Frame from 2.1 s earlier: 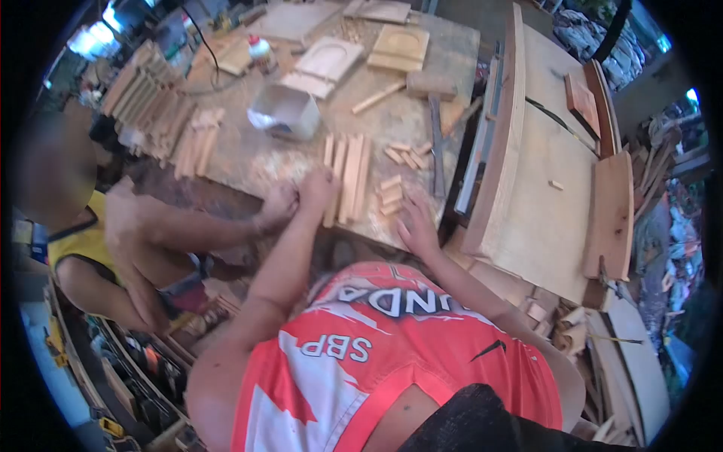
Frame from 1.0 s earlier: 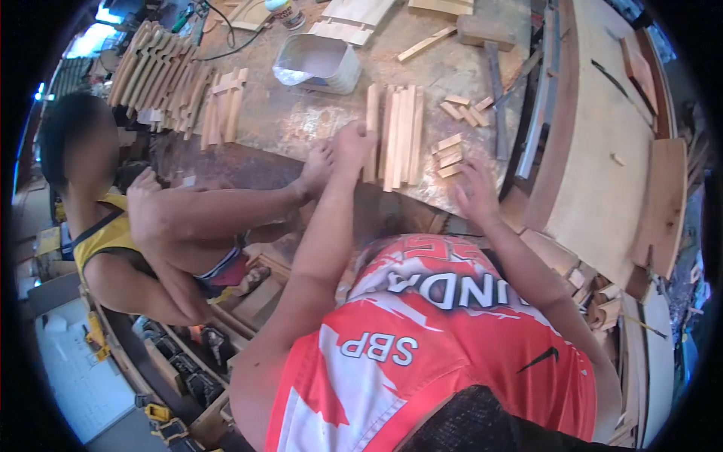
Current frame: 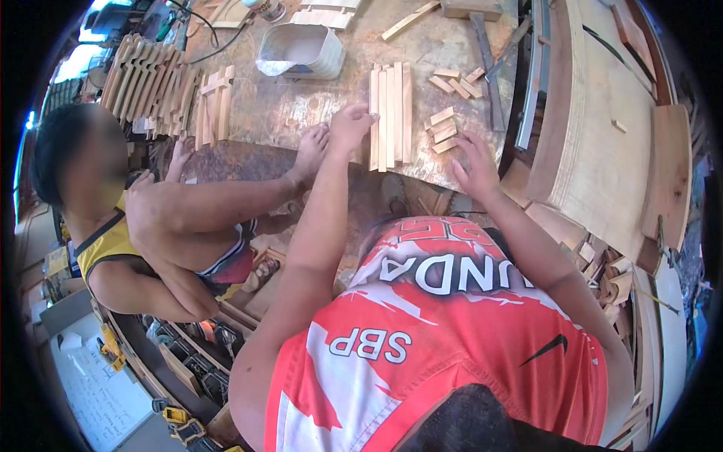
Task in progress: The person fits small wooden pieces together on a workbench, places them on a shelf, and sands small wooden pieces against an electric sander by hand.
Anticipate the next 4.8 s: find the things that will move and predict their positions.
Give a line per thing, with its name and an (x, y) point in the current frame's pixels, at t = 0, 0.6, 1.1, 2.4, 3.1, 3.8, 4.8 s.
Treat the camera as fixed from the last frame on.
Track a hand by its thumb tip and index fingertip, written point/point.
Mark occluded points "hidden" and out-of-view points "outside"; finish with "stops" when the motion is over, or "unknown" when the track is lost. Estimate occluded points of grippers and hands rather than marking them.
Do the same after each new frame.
small wooden block: (442, 115) (442, 115) hidden (414, 97) (411, 70) (405, 87) (405, 87)
small wooden block: (443, 127) (443, 127) (443, 127) (443, 127) (443, 127) (439, 115) (409, 104)
left hand: (375, 113)/(369, 105) (381, 116)/(371, 104) (400, 127)/(393, 92) (398, 117)/(402, 94) (415, 132)/(406, 93) (411, 131)/(400, 92) (380, 116)/(376, 100)
right hand: (456, 160)/(459, 138) (450, 139)/(449, 106) (424, 114)/(420, 94) (410, 111)/(413, 105) (414, 69)/(415, 68) (448, 111)/(446, 106) (409, 92)/(412, 99)

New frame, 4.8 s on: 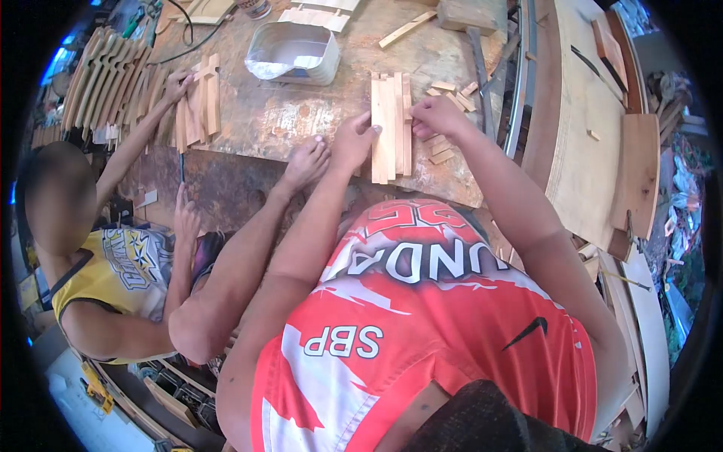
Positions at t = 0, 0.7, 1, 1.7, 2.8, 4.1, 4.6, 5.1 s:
small wooden block: (406, 102) (406, 102) (406, 110) (408, 130) stops
small wooden block: (411, 116) hidden hidden (433, 136) (430, 126) (438, 128) (437, 127) (434, 133)
left hand: (381, 127)/(375, 111) (399, 147)/(385, 119) (410, 159)/(403, 134) (418, 136)/(422, 132) (417, 129)/(415, 117) (422, 131)/(409, 118) (420, 127)/(408, 115) (422, 132)/(409, 119)
right hand: (412, 105)/(413, 112) (447, 144)/(438, 123) (442, 148)/(438, 123) (438, 134)/(439, 122) (433, 131)/(425, 122) (445, 128)/(427, 112) stops

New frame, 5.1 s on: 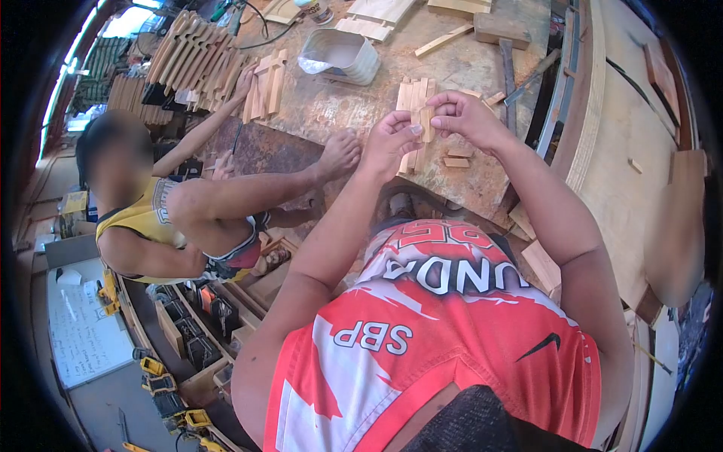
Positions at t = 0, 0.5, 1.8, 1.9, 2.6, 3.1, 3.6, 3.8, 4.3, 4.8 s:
small wooden block: (416, 124) (414, 125) (399, 125) (404, 117) (393, 120) (396, 118) (407, 106) (413, 98) (414, 105) (412, 106)
small wooden block: (427, 124) (422, 125) (406, 126) (412, 117) (401, 122) (403, 116) (413, 107) (419, 99) (422, 106) (420, 107)
small wooden block: hidden hidden hidden hidden (430, 102) (410, 111) (420, 107) (425, 99) (428, 106) (428, 107)
left hand: (416, 123)/(410, 113) (417, 123)/(410, 115) (402, 124)/(394, 119) (409, 114)/(399, 109) (396, 121)/(386, 116) (395, 116)/(388, 112) (407, 104)/(399, 100) (415, 97)/(406, 94) (418, 104)/(406, 103) (393, 114)/(389, 109)
right hand: (433, 118)/(428, 106) (431, 130)/(425, 99) (449, 126)/(446, 92) (447, 125)/(448, 101) (422, 105)/(431, 93) (413, 104)/(410, 95) (423, 102)/(425, 99) (426, 98)/(430, 94) (427, 104)/(432, 101) (475, 104)/(479, 96)

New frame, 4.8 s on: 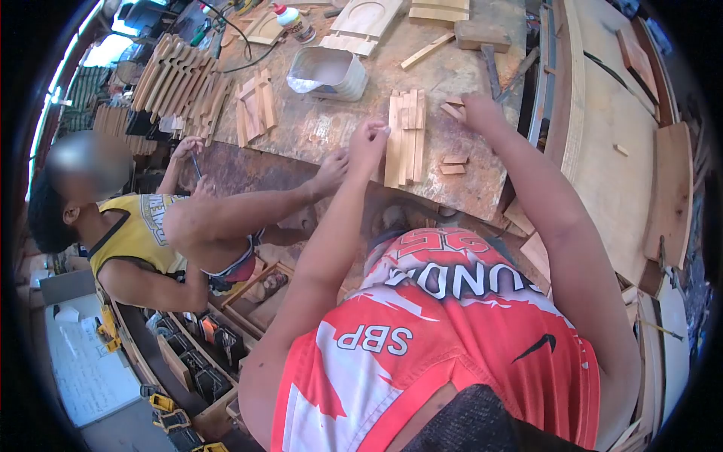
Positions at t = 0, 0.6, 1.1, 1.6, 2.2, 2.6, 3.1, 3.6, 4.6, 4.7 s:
small wooden block: (452, 112) (448, 113) (416, 125) (388, 115) (393, 117) (389, 112) (397, 115) stops
left hand: (387, 128)/(383, 123) (394, 138)/(396, 135) (407, 116)/(408, 108) (391, 115)/(393, 115) (395, 112)/(389, 108) (393, 114)/(381, 108) (401, 111)/(388, 108) (394, 114)/(391, 110) (409, 131)/(407, 101) (408, 131)/(406, 101)
right hand: (464, 110)/(468, 102) (453, 114)/(455, 104) (427, 119)/(426, 117) (445, 127)/(444, 120) (444, 132)/(440, 119) (443, 132)/(440, 119) (445, 133)/(442, 119) (427, 126)/(430, 121) (420, 136)/(424, 130) (421, 136)/(426, 130)

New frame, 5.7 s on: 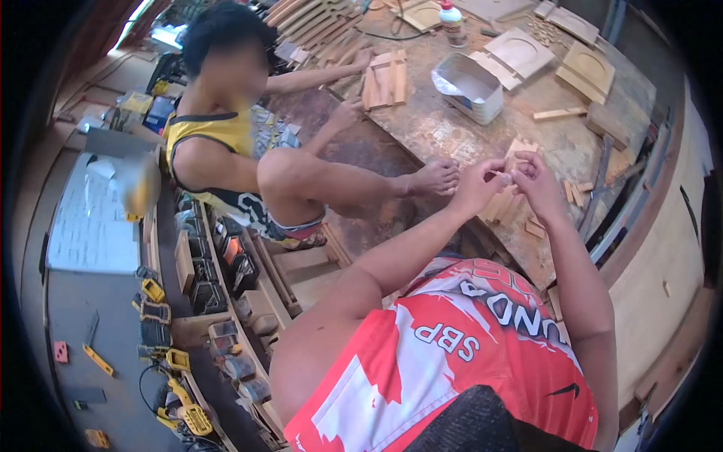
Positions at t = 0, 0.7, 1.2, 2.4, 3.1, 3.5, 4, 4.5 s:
small wooden block: (508, 172) (497, 155) (511, 156) stops
small wooden block: hidden hidden hidden hidden hidden (571, 178) (537, 190) (519, 195)
left hand: (507, 175)/(507, 165) (499, 158)/(492, 154) (512, 156)/(503, 155) (513, 166)/(517, 150) (513, 175)/(527, 153) (504, 167)/(516, 132) (508, 210)/(511, 199) (514, 209)/(519, 187)
right hand: (513, 166)/(512, 156) (561, 189)/(561, 176) (554, 193)/(555, 178) (525, 182)/(537, 165) (525, 183)/(536, 161) (560, 187)/(569, 174) (536, 195)/(541, 193) (521, 190)/(525, 193)

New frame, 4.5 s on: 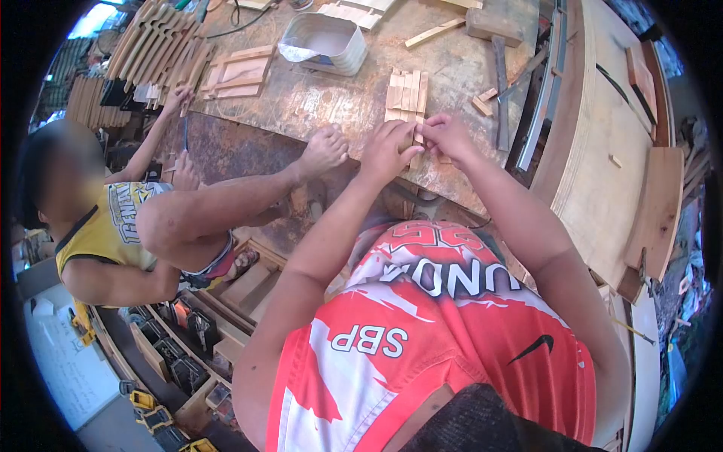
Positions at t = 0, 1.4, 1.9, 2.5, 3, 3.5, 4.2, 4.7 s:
small wooden block: (481, 106) (481, 105) (400, 139) (399, 138) (402, 135) (408, 125) (398, 126) (398, 126)
left hand: (418, 148)/(414, 123) (401, 142)/(397, 126) (401, 152)/(395, 131) (398, 148)/(394, 136) (398, 148)/(392, 136) (408, 137)/(400, 129) (394, 135)/(384, 128) (374, 131)/(371, 127)
right hand: (418, 125)/(423, 125) (474, 108)/(480, 99) (401, 140)/(406, 134) (396, 161)/(400, 149) (429, 126)/(433, 123) (421, 129)/(424, 131) (456, 144)/(458, 125) (450, 152)/(454, 136)

